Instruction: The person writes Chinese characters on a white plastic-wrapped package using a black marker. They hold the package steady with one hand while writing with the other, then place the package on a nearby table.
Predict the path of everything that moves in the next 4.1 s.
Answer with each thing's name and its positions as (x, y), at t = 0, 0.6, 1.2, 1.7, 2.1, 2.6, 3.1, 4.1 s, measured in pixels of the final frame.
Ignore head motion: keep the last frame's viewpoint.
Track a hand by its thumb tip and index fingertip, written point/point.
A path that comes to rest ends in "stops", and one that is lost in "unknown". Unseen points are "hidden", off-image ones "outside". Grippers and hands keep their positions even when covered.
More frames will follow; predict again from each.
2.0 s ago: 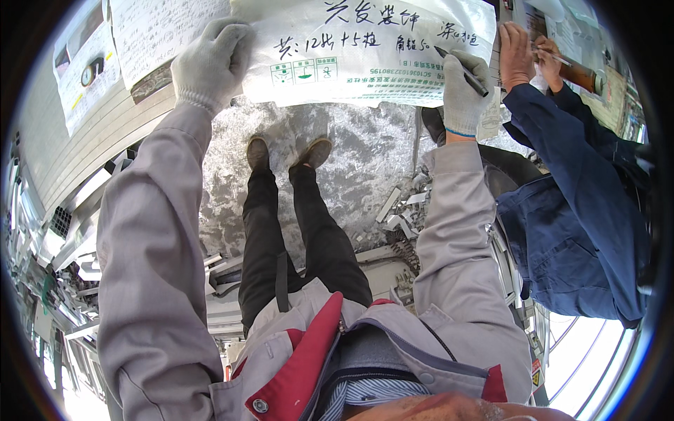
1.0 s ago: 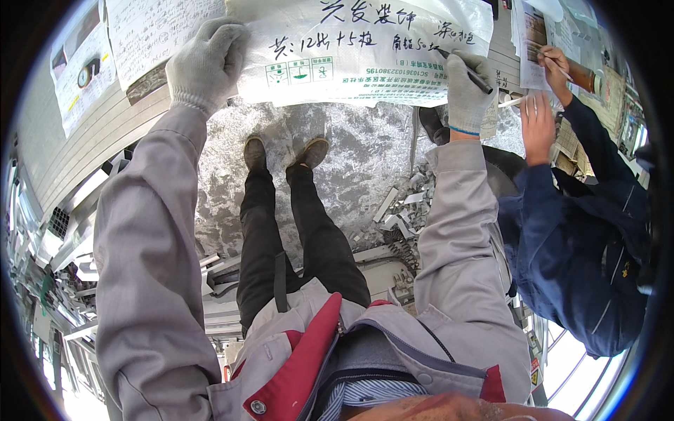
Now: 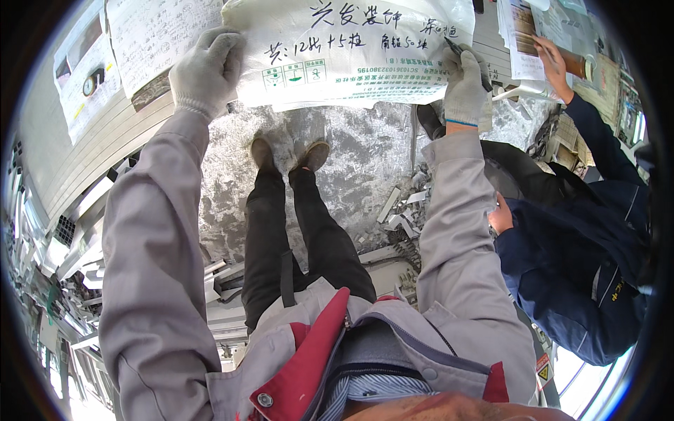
white plastic bag with green print and handwriting: (350, 52) (355, 47) (302, 47) (308, 75) stops
black marker: (468, 61) (467, 62) (413, 43) (407, 50) (405, 51) (414, 49) (416, 46) (412, 50)
left hand: (238, 44)/(241, 41) outside (270, 11)/outside (349, 15)/(360, 2) (357, 18)/(363, 8) (362, 32)/(360, 10) stops
right hand: (465, 55)/(463, 50) (470, 55)/(461, 47) (402, 38)/(393, 33) (389, 44)/(387, 36) (385, 46)/(384, 40) (392, 43)/(392, 38) (399, 43)/(399, 35) (394, 47)/(395, 37)

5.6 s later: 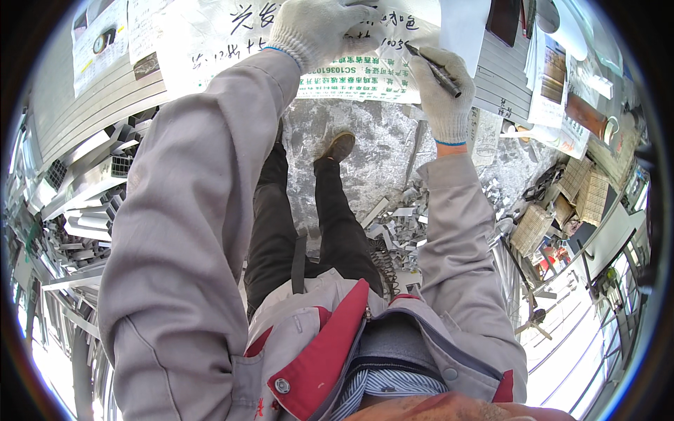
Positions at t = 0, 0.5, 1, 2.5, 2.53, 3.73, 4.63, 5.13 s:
black marker: (435, 69) (438, 73) (445, 72) (451, 73) (450, 74) (449, 77) (458, 85) (447, 92)
right hand: (417, 60)/(422, 52) (418, 64)/(422, 56) (421, 61)/(427, 57) (431, 60)/(436, 56) (431, 61)/(436, 56) (428, 61)/(433, 57) (442, 73)/(445, 66) (429, 82)/(430, 75)

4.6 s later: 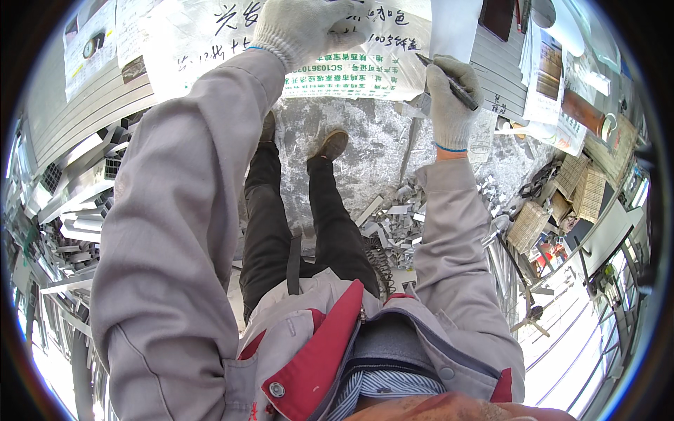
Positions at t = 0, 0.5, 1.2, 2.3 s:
right hand: (432, 69)/(436, 61) (420, 78)/(420, 71) (434, 69)/(438, 64) (431, 74)/(433, 68)

